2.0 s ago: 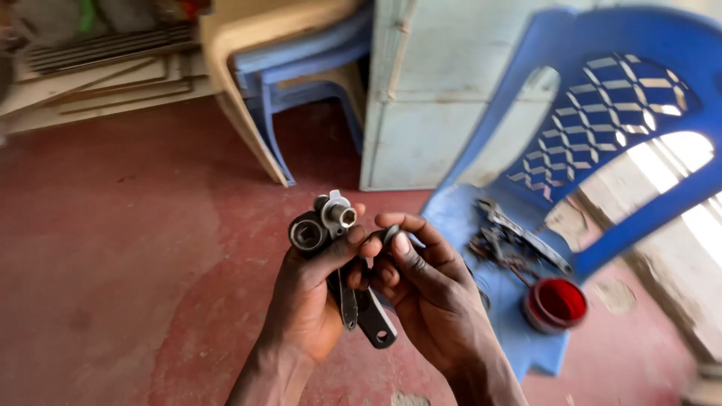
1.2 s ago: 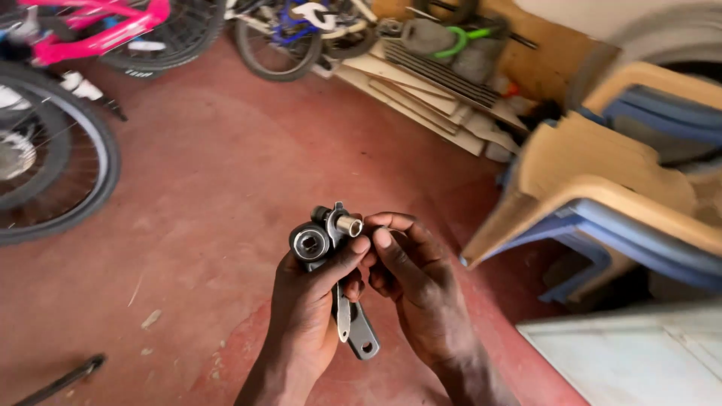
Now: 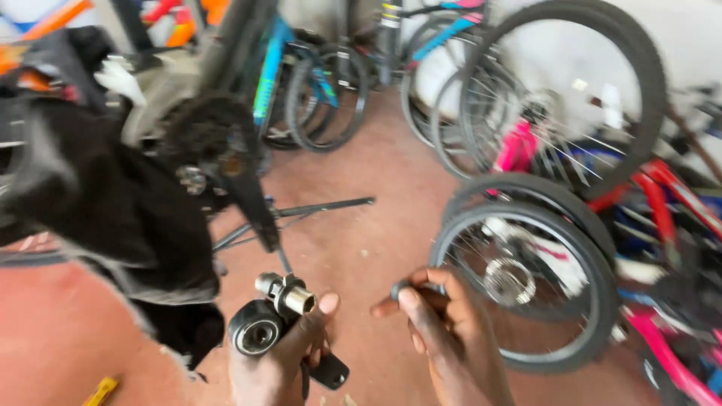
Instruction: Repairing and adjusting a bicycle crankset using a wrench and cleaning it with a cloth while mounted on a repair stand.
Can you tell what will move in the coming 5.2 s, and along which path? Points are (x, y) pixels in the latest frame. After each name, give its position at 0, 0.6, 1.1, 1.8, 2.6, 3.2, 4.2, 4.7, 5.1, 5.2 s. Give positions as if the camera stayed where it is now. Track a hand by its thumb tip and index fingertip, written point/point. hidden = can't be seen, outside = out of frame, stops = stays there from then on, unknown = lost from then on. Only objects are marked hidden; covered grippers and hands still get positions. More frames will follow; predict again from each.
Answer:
black crank arm and socket wrench bunch: (282, 327) (215, 251) (249, 246) (225, 251) (222, 257) (266, 303) hidden hidden hidden hidden
small dark crank bolt: (400, 291) (252, 157) (248, 156) (251, 147) (256, 145) hidden hidden hidden hidden hidden
black chainring with crank arm: (220, 158) (220, 158) (220, 158) (238, 153) (239, 149) (232, 146) hidden hidden hidden hidden
left hand: (334, 295)/(312, 340) (231, 214)/(237, 214) (261, 218)/(274, 222) (244, 228)/(253, 242) (237, 233)/(258, 248) (286, 272)/(301, 277) unknown
right hand: (406, 292)/(404, 290) (263, 163)/(262, 150) (254, 164)/(261, 151) (260, 155)/(271, 184) (264, 146)/(255, 184) (296, 196)/(281, 201) unknown

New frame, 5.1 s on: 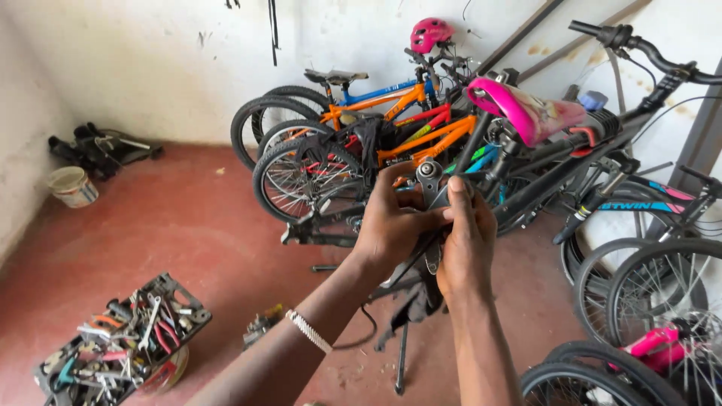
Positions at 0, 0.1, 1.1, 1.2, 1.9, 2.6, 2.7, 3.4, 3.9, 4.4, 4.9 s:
black crank arm and socket wrench bunch: (426, 214) (417, 193) (364, 151) (367, 140) (402, 115) (398, 116) (393, 119) (389, 133) (407, 150) (406, 146) (408, 126)
black cloth: (413, 302) (413, 302) (413, 302) (413, 302) (413, 302) (413, 302) (430, 301) (441, 320) (371, 255) (386, 264) (400, 251)
left hand: (453, 216)/(413, 172) (445, 194)/(425, 153) (379, 142)/(399, 120) (381, 130)/(398, 115) (410, 117)/(443, 108) (399, 104)/(429, 119) (402, 108)/(415, 123) (420, 109)/(414, 145) (433, 129)/(426, 161) (424, 130)/(414, 158) (418, 108)/(411, 143)
right hand: (446, 167)/(432, 200) (435, 147)/(424, 167) (383, 110)/(381, 141) (387, 104)/(381, 132) (418, 87)/(404, 113) (407, 127)/(405, 140) (400, 153)/(396, 163) (413, 176)/(417, 185) (394, 148)/(397, 143) (400, 152)/(404, 146) (404, 128)/(413, 132)

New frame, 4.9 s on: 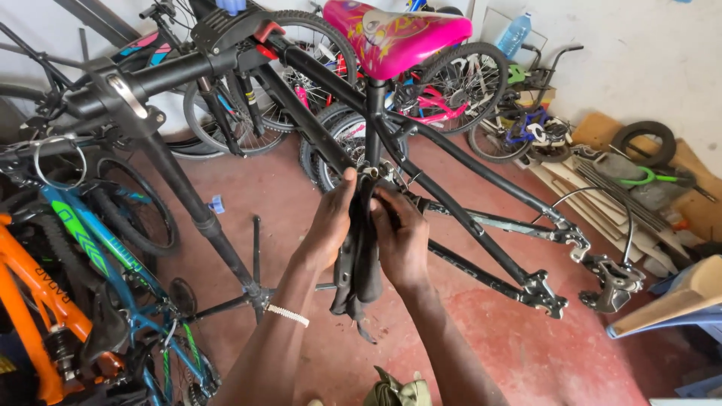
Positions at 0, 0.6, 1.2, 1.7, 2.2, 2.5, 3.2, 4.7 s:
black crank arm and socket wrench bunch: (359, 197) (347, 208) (341, 222) (341, 225) (338, 227) (341, 227) stops
black cloth: (361, 259) (363, 247) (368, 244) (370, 271) (358, 260) (359, 274) (371, 259) (370, 271)
left hand: (352, 172)/(379, 195) (355, 174)/(374, 181) (337, 164)/(362, 183) (352, 176)/(352, 194) (353, 183)/(356, 201) (355, 185)/(359, 205) (361, 190)/(354, 206) (361, 193)/(360, 207)
right hand: (373, 199)/(373, 188) (415, 184)/(371, 202) (404, 196)/(389, 198) (365, 195)/(363, 194) (368, 203)/(383, 185) (375, 208)/(368, 204) (366, 205)/(372, 209) (374, 210)/(377, 197)

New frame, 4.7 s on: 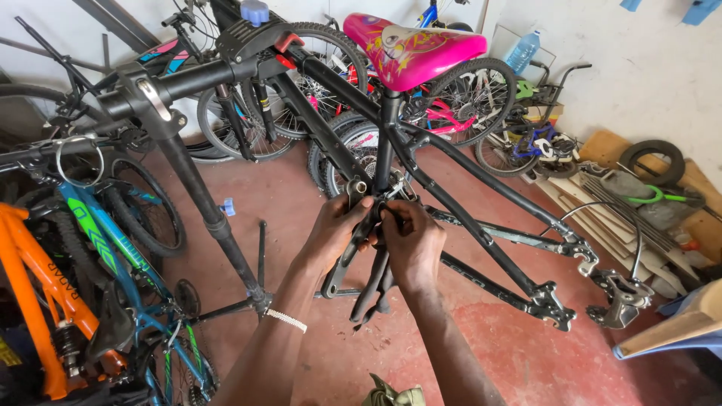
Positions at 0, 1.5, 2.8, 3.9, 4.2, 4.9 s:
black crank arm and socket wrench bunch: (355, 235) (360, 234) (372, 235) (372, 212) (369, 236) (365, 235)
black cloth: (377, 276) (387, 268) (384, 261) (365, 277) (367, 279) (377, 263)
left hand: (375, 196)/(373, 211) (369, 194)/(375, 207) (399, 222)/(390, 205) (386, 219)/(382, 208) (393, 226)/(384, 204) (396, 220)/(376, 209)
right hand: (387, 214)/(390, 202) (383, 214)/(385, 212) (400, 218)/(392, 210) (393, 215)/(390, 217) (391, 213)/(390, 225) (394, 207)/(388, 226)

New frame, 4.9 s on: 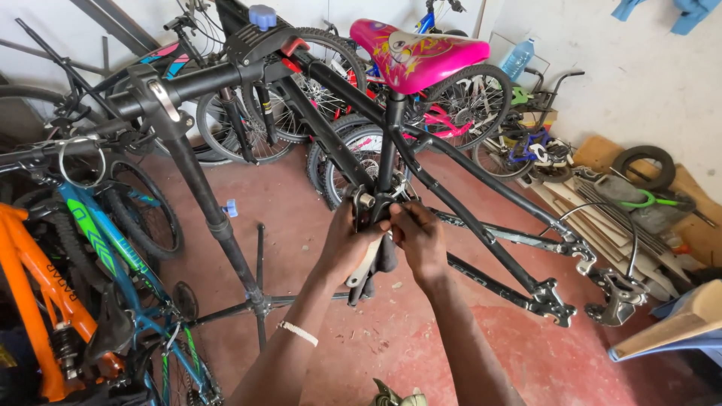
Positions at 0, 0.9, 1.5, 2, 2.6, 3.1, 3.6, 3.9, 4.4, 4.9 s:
black crank arm and socket wrench bunch: (368, 235) (365, 218) (363, 223) (363, 241) (362, 242) (358, 235) (356, 239) (365, 239) (339, 240) (361, 235)
black cloth: (379, 262) (407, 210) (362, 270) (406, 226) (374, 285) (401, 219) (374, 272) (370, 306) (374, 254) (373, 281)
left hand: (399, 220)/(379, 209) (372, 209)/(367, 219) (368, 222)/(365, 226) (384, 237)/(379, 229) (378, 220)/(390, 228) (365, 221)/(372, 198) (358, 218)/(368, 224) (361, 203)/(367, 209) (338, 202)/(362, 186) (384, 208)/(382, 191)
right hand: (396, 207)/(390, 225) (401, 213)/(389, 234) (394, 215)/(394, 221) (391, 224)/(395, 203) (387, 224)/(391, 223) (386, 217)/(390, 221) (370, 212)/(367, 215) (383, 192)/(388, 210) (404, 208)/(397, 211) (394, 212)/(386, 214)

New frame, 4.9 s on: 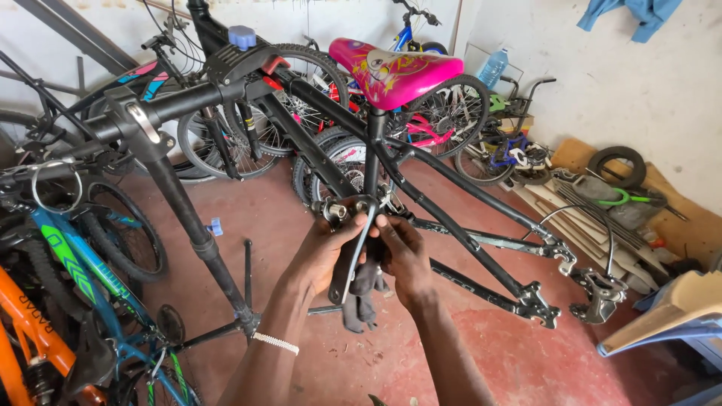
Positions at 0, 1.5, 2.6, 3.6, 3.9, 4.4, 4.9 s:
black crank arm and socket wrench bunch: (350, 246) (348, 221) (357, 212) (345, 227) (344, 240) (357, 216) (357, 225)
black cloth: (363, 291) (360, 302) (348, 289) (353, 271) (363, 276) (354, 270) (360, 295)
left hand: (371, 218)/(368, 201) (353, 193)/(365, 174) (373, 206)/(388, 185) (361, 201)/(369, 183) (367, 205)/(378, 196) (370, 213)/(383, 198) (358, 208)/(368, 193)
right hand: (381, 222)/(373, 223) (382, 212)/(384, 209) (385, 212)/(384, 223) (387, 214)/(383, 214) (376, 215)/(381, 215) (380, 220)/(372, 228) (378, 231)/(375, 243)

